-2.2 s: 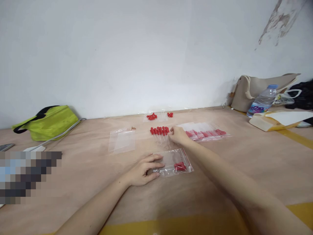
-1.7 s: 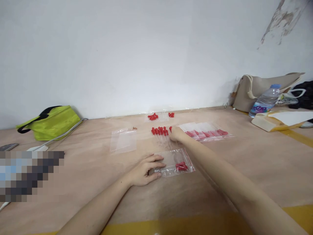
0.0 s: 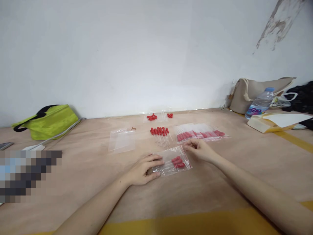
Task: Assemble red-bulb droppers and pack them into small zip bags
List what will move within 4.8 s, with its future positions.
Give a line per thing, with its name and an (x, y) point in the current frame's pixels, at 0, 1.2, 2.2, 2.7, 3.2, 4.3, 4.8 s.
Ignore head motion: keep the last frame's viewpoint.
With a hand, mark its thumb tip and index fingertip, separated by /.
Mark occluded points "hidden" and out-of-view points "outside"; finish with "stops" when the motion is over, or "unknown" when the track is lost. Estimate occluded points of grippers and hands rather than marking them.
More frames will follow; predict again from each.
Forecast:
red-bulb dropper: (168, 134) (193, 141) (173, 157) hidden hidden hidden hidden
red-bulb dropper: hidden hidden hidden (166, 135) (170, 133) (183, 145) (174, 153)
right hand: (184, 147)/(183, 148) (190, 141)/(197, 133) (180, 154)/(178, 152) (176, 139)/(174, 137) (166, 136)/(166, 135) (184, 144)/(187, 139) (180, 149)/(182, 145)

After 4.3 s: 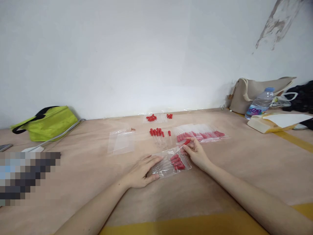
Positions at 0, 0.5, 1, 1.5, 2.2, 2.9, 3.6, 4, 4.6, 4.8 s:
small clear zip bag: (172, 162) (172, 162) (171, 161) (172, 163) (186, 132) (178, 136) stops
small clear zip bag: (124, 142) (124, 142) (124, 142) (124, 142) (124, 141) (135, 154) (153, 160) (158, 165) stops
red-bulb dropper: (183, 146) (174, 154) hidden hidden hidden hidden hidden hidden hidden hidden
red-bulb dropper: (170, 137) (170, 137) (170, 137) (170, 137) (170, 137) hidden hidden (177, 140) (183, 146) (183, 147)
left hand: (159, 176)/(164, 159) (159, 176)/(164, 159) (159, 177)/(165, 160) (159, 177)/(166, 164) (139, 151)/(135, 141) (138, 171)/(140, 156) (154, 170)/(151, 153) (158, 175)/(161, 157) (160, 172)/(164, 161) (158, 174)/(163, 161)
right hand: (184, 145)/(187, 140) (179, 150)/(182, 145) (177, 150)/(178, 146) (177, 153)/(177, 153) (192, 128)/(197, 130) (181, 140)/(184, 134) (166, 139)/(165, 136) (175, 137)/(175, 138) (178, 149)/(186, 135) (179, 148)/(185, 137)

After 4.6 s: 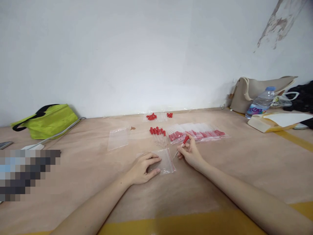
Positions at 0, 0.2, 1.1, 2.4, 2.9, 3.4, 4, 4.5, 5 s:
red-bulb dropper: (182, 145) (183, 146) (170, 157) (167, 163) (167, 163) (167, 163) hidden hidden hidden
red-bulb dropper: (165, 136) (165, 136) (165, 136) hidden (188, 136) (183, 148) (166, 158) hidden hidden
right hand: (178, 147)/(186, 134) (178, 147)/(185, 135) (174, 159)/(177, 156) unknown

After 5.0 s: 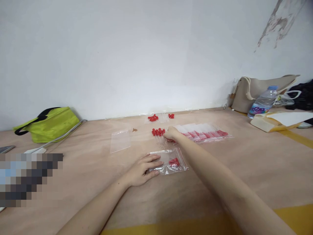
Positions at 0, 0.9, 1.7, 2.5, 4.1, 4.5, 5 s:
red-bulb dropper: (165, 135) (187, 146) (169, 160) hidden hidden hidden hidden
red-bulb dropper: hidden (164, 137) (164, 137) hidden (180, 151) (169, 157) hidden
right hand: (165, 136)/(165, 135) (187, 143)/(188, 139) (178, 156)/(175, 159) unknown

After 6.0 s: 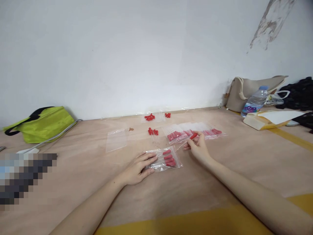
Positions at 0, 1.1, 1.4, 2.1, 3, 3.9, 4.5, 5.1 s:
small clear zip bag: (164, 159) (162, 159) (163, 159) (163, 159) (166, 163) (171, 133) (169, 136) (169, 136)
small clear zip bag: (116, 140) (116, 140) (116, 140) (116, 140) (116, 140) (116, 140) (124, 150) (150, 168)
red-bulb dropper: (188, 140) (185, 144) (181, 145) (166, 154) hidden hidden hidden hidden
left hand: (153, 170)/(159, 158) (153, 170)/(159, 157) (153, 170)/(159, 158) (153, 170)/(159, 157) (154, 173)/(161, 161) (134, 146)/(130, 140) (126, 167)/(126, 159) (147, 184)/(156, 167)
right hand: (186, 139)/(193, 133) (184, 142)/(189, 137) (181, 144)/(184, 141) (174, 152)/(175, 147) (173, 153)/(175, 152) (175, 131)/(180, 133) (167, 138)/(165, 138) (157, 134)/(158, 131)

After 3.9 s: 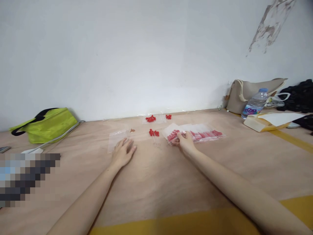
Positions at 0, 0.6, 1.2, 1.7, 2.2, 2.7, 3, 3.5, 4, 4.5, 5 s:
small clear zip bag: (118, 140) (126, 151) (152, 168) (156, 164) (156, 163) (157, 162) (157, 161) (160, 162) (161, 163) stops
red-bulb dropper: hidden hidden (158, 135) (170, 126) (182, 146) (176, 150) (168, 157) (170, 158) (166, 162) (165, 166) (165, 166)
left hand: (135, 147)/(132, 141) (128, 167)/(128, 160) (149, 184)/(157, 168) (155, 172)/(160, 161) (156, 172)/(160, 158) (157, 170)/(160, 155) (158, 169)/(161, 155) (153, 170)/(157, 156) (151, 172)/(156, 157) (151, 172)/(157, 164) (151, 171)/(156, 166)
right hand: (176, 132)/(180, 134) (168, 139)/(166, 139) (158, 135)/(159, 132) (167, 125)/(166, 121) (184, 140)/(189, 139) (177, 149)/(180, 147) (172, 159)/(172, 155) (173, 159)/(175, 158) (174, 162)/(172, 157) (174, 152)/(175, 157) (154, 133)/(155, 131)

